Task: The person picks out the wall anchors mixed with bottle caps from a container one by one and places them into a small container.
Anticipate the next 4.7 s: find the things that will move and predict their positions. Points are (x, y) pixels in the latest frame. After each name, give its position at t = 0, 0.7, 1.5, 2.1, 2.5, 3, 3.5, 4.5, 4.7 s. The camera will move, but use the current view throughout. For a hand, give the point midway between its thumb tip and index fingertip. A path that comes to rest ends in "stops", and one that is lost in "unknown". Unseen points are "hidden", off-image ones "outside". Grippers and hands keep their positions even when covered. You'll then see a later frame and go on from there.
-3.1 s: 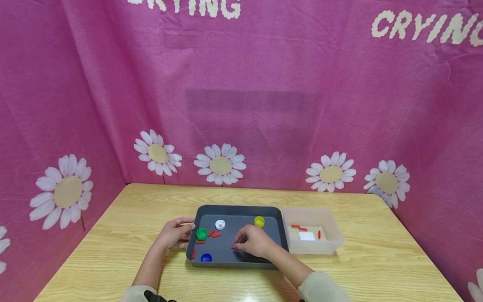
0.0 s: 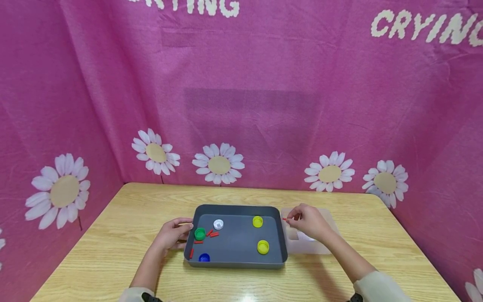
red wall anchor: (285, 219) (302, 222) (300, 226) (300, 227) stops
right hand: (289, 218) (304, 222) (302, 224) (302, 225) (302, 221) (293, 216) (279, 216) (248, 222) (242, 224)

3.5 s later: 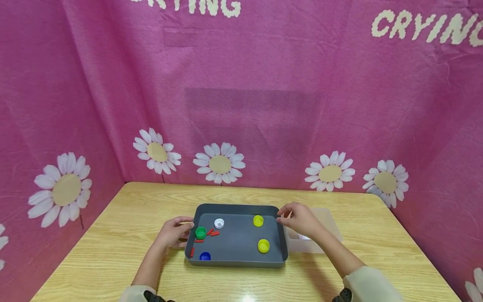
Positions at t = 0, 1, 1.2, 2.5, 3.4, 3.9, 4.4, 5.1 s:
right hand: (279, 215) (249, 221) (242, 223) (225, 232) (221, 232) (222, 233) (222, 234) (229, 231)

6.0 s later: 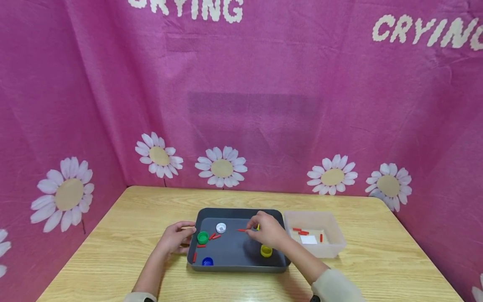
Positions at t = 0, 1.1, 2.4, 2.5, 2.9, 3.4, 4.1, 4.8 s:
red wall anchor: (242, 230) (279, 220) (304, 227) (304, 227) (305, 231) (304, 231) (305, 240) (305, 240)
right hand: (250, 228) (285, 218) (308, 227) (308, 227) (309, 229) (308, 229) (307, 226) (295, 220)

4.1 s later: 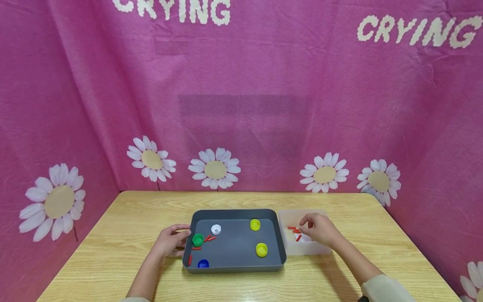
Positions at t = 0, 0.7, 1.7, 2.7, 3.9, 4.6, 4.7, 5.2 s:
right hand: (300, 224) (289, 218) (268, 217) (243, 223) (218, 236) stops

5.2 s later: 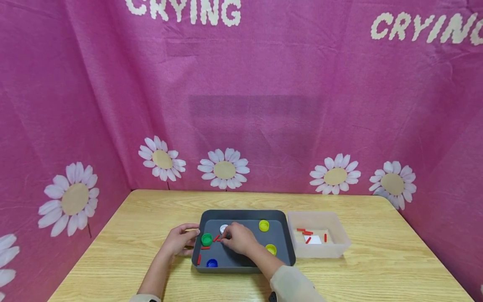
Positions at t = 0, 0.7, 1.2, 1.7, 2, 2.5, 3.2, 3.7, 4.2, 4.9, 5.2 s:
red wall anchor: (220, 239) (223, 239) (228, 236) (234, 233) (240, 231) (253, 229) (270, 224) (283, 222) (297, 225) (311, 230) (310, 231)
right hand: (226, 237) (229, 237) (232, 234) (239, 231) (245, 229) (258, 227) (274, 223) (288, 221) (301, 225) (313, 229) (313, 230)

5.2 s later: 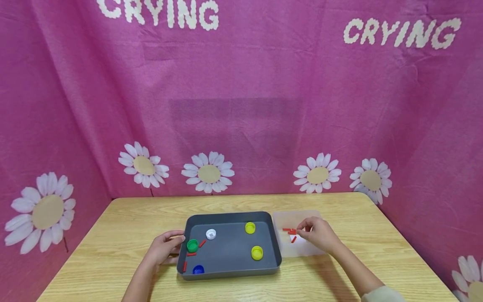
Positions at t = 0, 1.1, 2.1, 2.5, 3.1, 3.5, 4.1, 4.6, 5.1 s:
right hand: (298, 228) (294, 225) (291, 223) (283, 220) (264, 220) (256, 222) (240, 228) (227, 234) (215, 239)

